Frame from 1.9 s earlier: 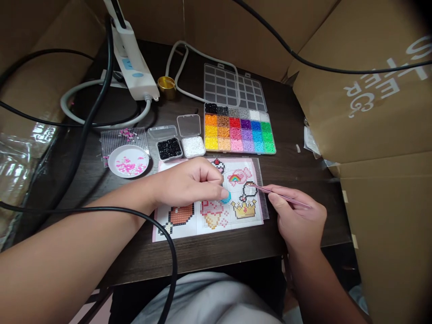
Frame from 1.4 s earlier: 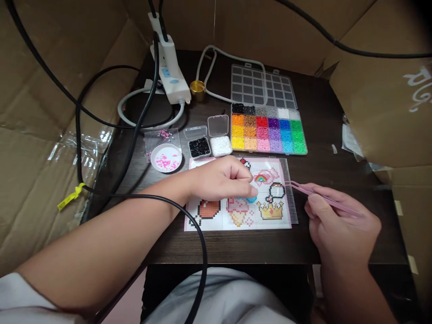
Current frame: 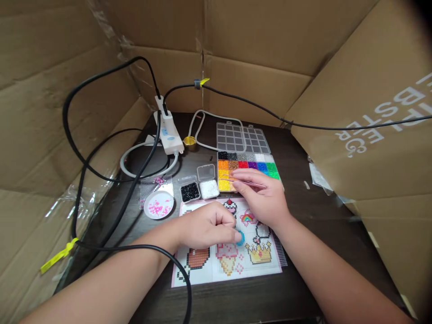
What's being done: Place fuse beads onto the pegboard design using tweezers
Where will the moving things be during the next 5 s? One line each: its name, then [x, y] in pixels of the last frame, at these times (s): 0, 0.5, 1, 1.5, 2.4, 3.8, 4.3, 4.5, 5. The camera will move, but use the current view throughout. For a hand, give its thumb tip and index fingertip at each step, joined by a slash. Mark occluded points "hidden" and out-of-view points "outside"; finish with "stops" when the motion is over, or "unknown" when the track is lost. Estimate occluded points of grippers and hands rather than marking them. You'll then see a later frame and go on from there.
pink tweezers: [247, 183] [233, 189] [234, 190] [232, 190] [309, 225] [299, 243] stops
right hand: [235, 182]/[231, 179] [225, 189]/[222, 188] [224, 191]/[220, 189] [223, 191]/[219, 190] [293, 220]/[293, 219] [284, 237]/[281, 233] stops

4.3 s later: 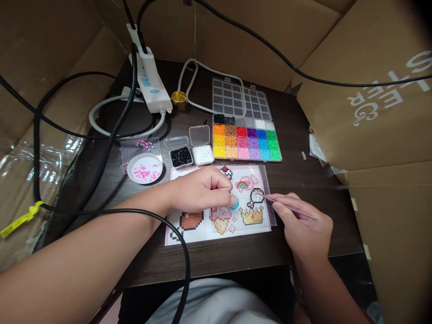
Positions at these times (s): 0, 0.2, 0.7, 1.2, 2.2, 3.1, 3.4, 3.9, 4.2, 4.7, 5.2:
pink tweezers: [288, 205] [288, 205] [288, 206] [290, 206] [229, 153] [229, 153] [228, 153] [228, 153] [229, 153] [246, 144] [298, 199]
right hand: [273, 202]/[271, 198] [273, 202]/[271, 198] [274, 202]/[272, 197] [275, 201]/[274, 198] [216, 154]/[213, 153] [218, 155]/[214, 155] [217, 154]/[214, 154] [216, 155]/[213, 155] [217, 154]/[213, 155] [232, 145]/[230, 142] [284, 197]/[282, 195]

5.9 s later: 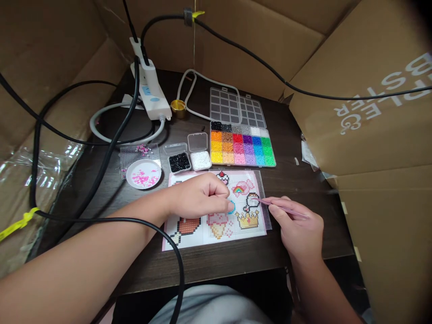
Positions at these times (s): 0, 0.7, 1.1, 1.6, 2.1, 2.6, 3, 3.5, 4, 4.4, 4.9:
pink tweezers: [282, 208] [285, 208] [286, 207] [290, 204] [301, 201] [294, 202] [298, 204] [297, 203] [288, 141] [255, 148] [241, 149]
right hand: [269, 204]/[266, 201] [272, 204]/[271, 201] [272, 203]/[272, 199] [279, 200]/[280, 198] [296, 199]/[302, 196] [291, 202]/[305, 192] [298, 205]/[296, 197] [297, 202]/[293, 198] [277, 137]/[280, 136] [242, 149]/[238, 145] [229, 148]/[226, 147]

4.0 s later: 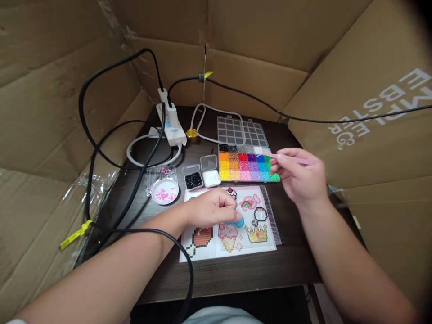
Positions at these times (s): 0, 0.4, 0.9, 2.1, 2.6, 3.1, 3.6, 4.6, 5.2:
pink tweezers: [287, 159] [259, 166] [247, 167] [295, 150] [280, 154] [252, 158] [249, 159] stops
right hand: [277, 157]/[279, 155] [248, 167]/[245, 164] [237, 167]/[234, 166] [287, 145]/[289, 143] [271, 151]/[271, 148] [245, 156]/[241, 154] [240, 157]/[237, 155] stops

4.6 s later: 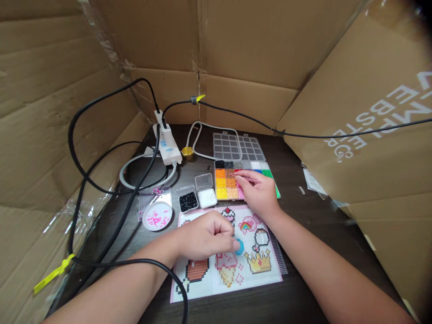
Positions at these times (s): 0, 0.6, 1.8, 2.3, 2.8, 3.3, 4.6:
pink tweezers: [246, 179] [245, 179] [305, 236] [296, 247] stops
right hand: [236, 176]/[233, 175] [235, 176]/[233, 176] [293, 230]/[290, 228] [281, 240]/[276, 234] stops

